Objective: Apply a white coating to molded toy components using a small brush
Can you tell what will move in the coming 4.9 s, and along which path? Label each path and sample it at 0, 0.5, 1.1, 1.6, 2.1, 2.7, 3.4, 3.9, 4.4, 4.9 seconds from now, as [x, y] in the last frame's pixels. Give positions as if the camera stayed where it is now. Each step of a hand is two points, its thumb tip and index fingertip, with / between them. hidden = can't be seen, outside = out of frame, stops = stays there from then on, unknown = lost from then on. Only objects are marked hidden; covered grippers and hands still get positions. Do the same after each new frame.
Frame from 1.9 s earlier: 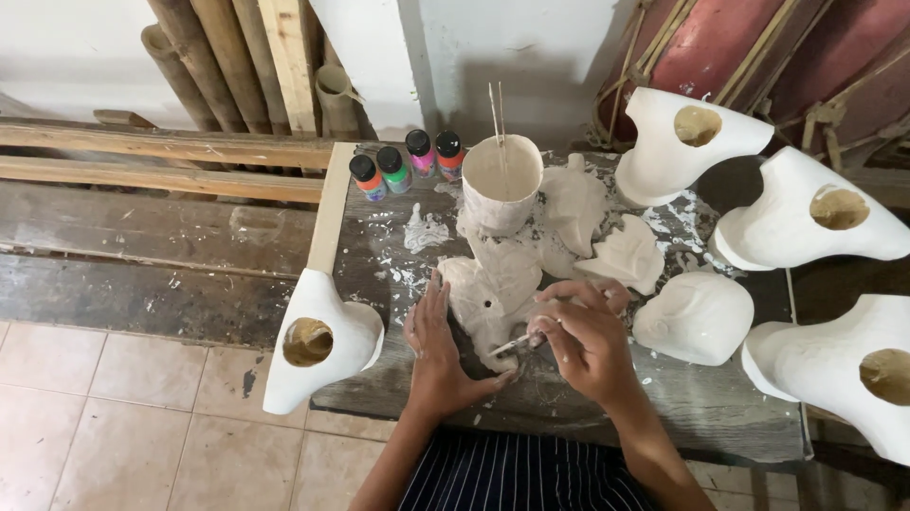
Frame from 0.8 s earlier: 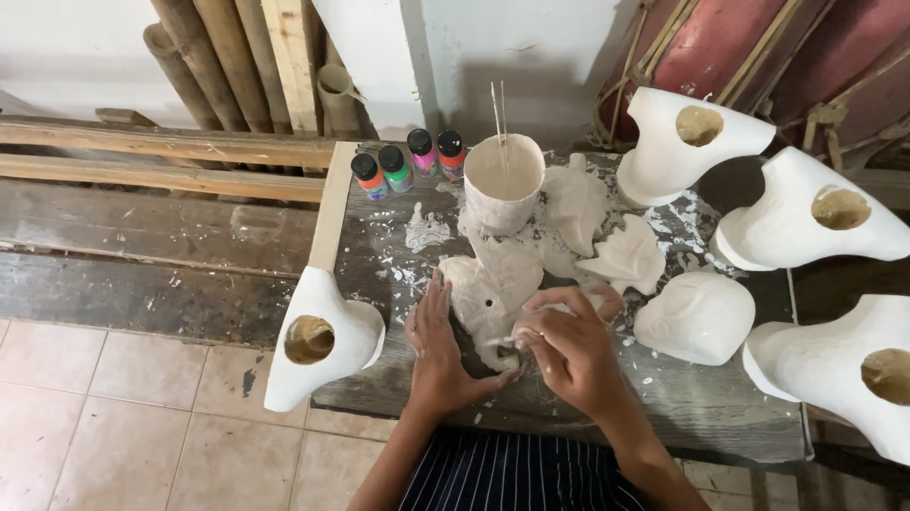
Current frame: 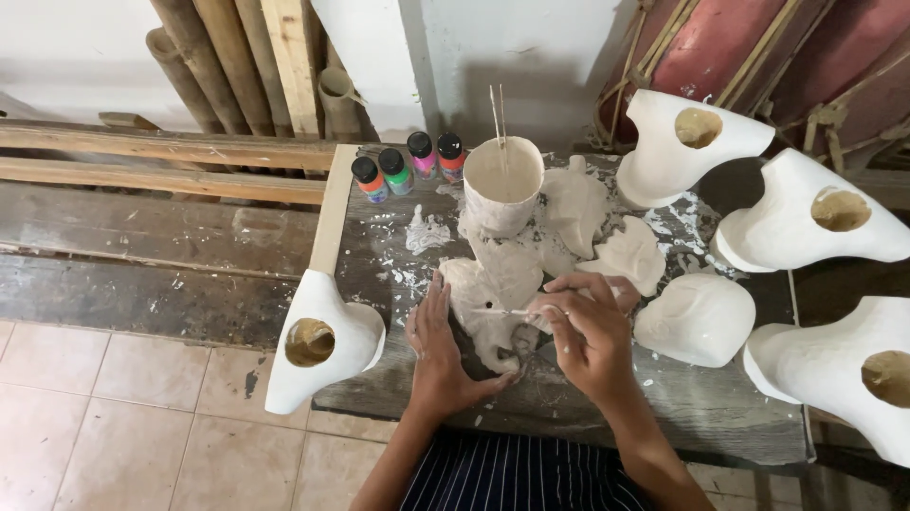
small white-coated paintbrush: [515, 312] [503, 293] [488, 290] [491, 298] [498, 301] [496, 265] [501, 264] [534, 279] [557, 289] [571, 291]
right hand: [549, 305]/[537, 315] [524, 287]/[517, 283] [487, 282]/[495, 293] [501, 266]/[513, 298] [512, 262]/[516, 291] [525, 252]/[514, 258] [534, 251]/[525, 255] [555, 251]/[549, 258] [593, 251]/[582, 257] [618, 268]/[599, 278]

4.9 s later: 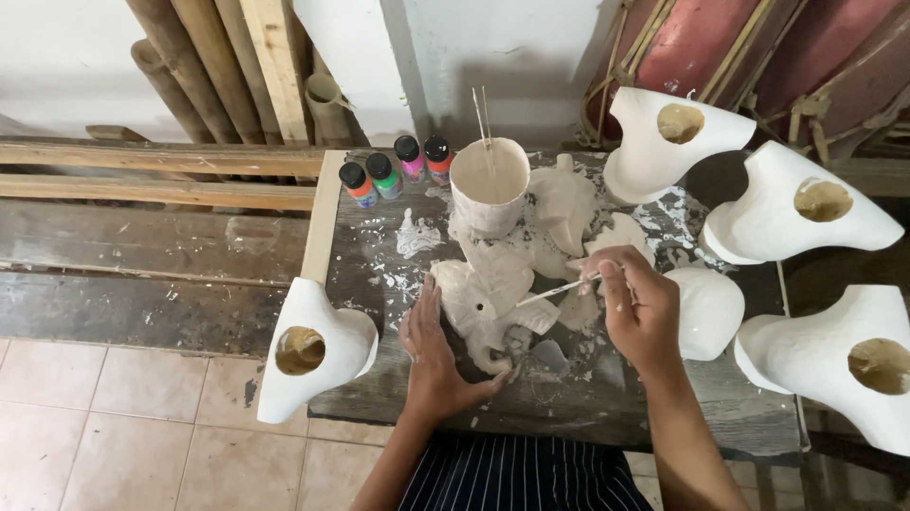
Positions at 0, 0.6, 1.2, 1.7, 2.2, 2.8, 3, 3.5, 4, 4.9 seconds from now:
small white-coated paintbrush: [560, 290] [558, 310] [565, 307] [567, 298] [557, 284] [568, 290] [569, 290] [557, 280] [574, 289] [566, 277]
right hand: [605, 265]/[587, 276] [569, 285]/[564, 290] [578, 278]/[572, 277] [583, 265]/[575, 277] [587, 261]/[574, 276] [583, 259]/[578, 278] [585, 257]/[577, 276] [582, 254]/[573, 275] [583, 254]/[581, 271] [584, 249]/[580, 267]

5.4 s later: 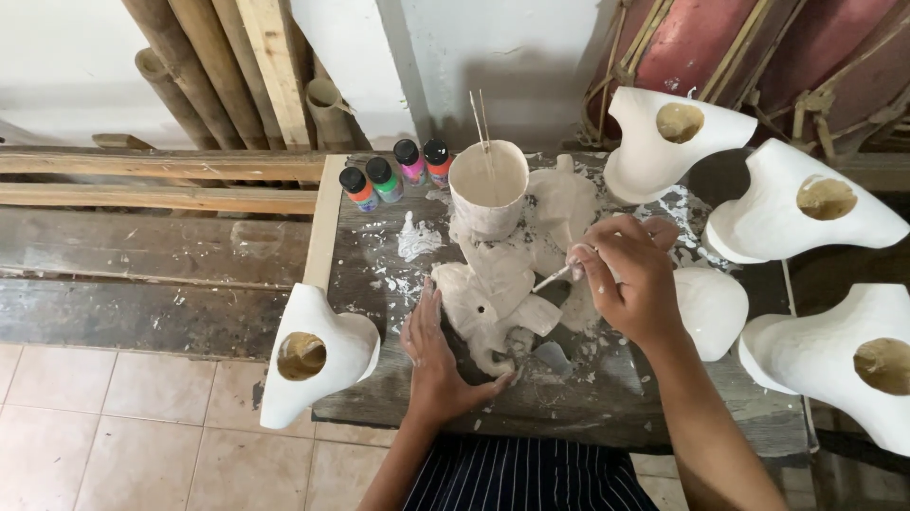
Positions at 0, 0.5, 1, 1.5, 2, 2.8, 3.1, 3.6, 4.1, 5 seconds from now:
small white-coated paintbrush: [560, 274] [569, 288] [576, 267] [541, 278] [527, 267] [525, 242] [549, 261] [540, 239] [558, 256] [560, 238]
right hand: [580, 249]/[580, 262] [575, 252]/[577, 271] [630, 242]/[612, 253] [582, 240]/[573, 265] [557, 226]/[545, 243] [576, 209]/[560, 221] [580, 209]/[566, 233] [587, 203]/[569, 217] [592, 202]/[572, 224] [603, 193]/[586, 215]

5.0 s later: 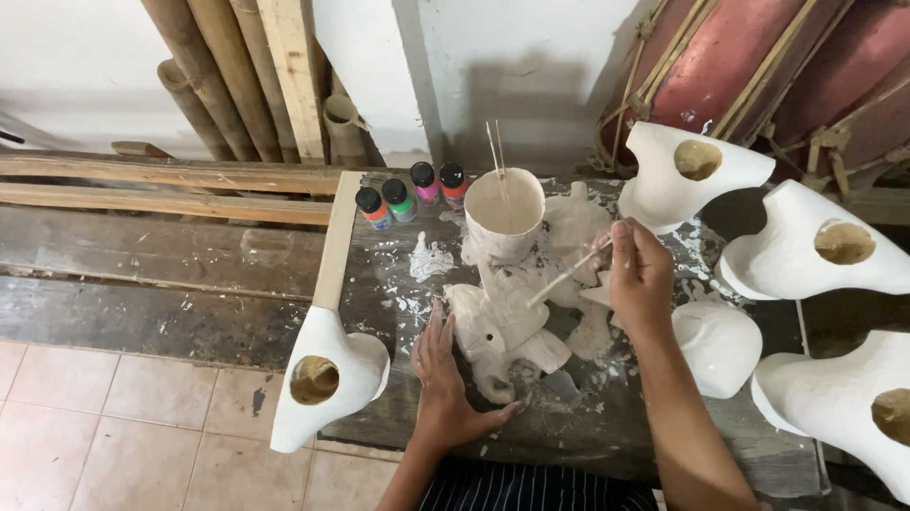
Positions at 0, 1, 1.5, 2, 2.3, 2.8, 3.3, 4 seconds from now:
small white-coated paintbrush: [572, 270] [578, 255] [588, 268] [568, 263] [559, 271] [542, 263] [537, 254] [535, 287]
left hand: [521, 404]/[448, 317] [524, 398]/[449, 310] [481, 365]/[466, 267] [452, 357]/[436, 262] [450, 351]/[433, 262] stops
right hand: [616, 228]/[598, 247] [632, 224]/[609, 239] [640, 221]/[614, 250] [625, 220]/[600, 248] [602, 218]/[581, 249] [587, 214]/[566, 246] [572, 217]/[563, 252] [559, 221]/[548, 258]

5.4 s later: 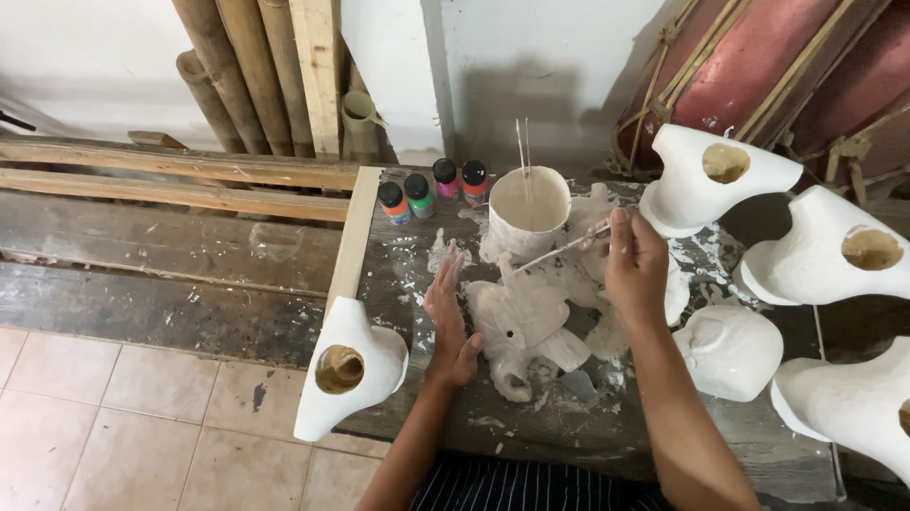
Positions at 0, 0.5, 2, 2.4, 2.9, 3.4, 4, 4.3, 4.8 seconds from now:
small white-coated paintbrush: [560, 248] [580, 268] [599, 257] [605, 263] [610, 264] [595, 264] [547, 281] [541, 272] [525, 277]
right hand: [621, 211]/[596, 239] [628, 213]/[606, 243] [661, 216]/[632, 238] [667, 216]/[636, 239] [674, 216]/[641, 241] [657, 221]/[626, 244] [578, 221]/[564, 258] [572, 218]/[556, 252] [539, 233]/[536, 253]

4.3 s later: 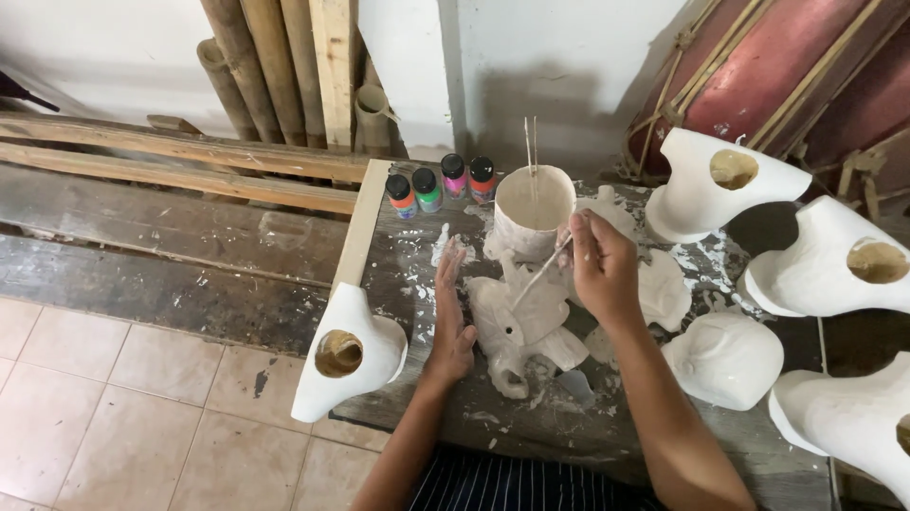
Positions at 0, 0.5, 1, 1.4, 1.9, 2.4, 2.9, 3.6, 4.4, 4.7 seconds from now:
small white-coated paintbrush: [543, 268] [526, 272] [519, 288] [524, 298] [532, 296] [540, 304] [547, 317] [535, 314] [522, 299] [518, 304]
right hand: [576, 216]/[559, 250] [542, 230]/[539, 249] [535, 252]/[531, 268] [532, 268]/[530, 280] [544, 268]/[533, 290] [560, 269]/[549, 294] [565, 266]/[558, 293] [557, 271]/[552, 301] [534, 267]/[526, 287] [530, 265]/[528, 275]

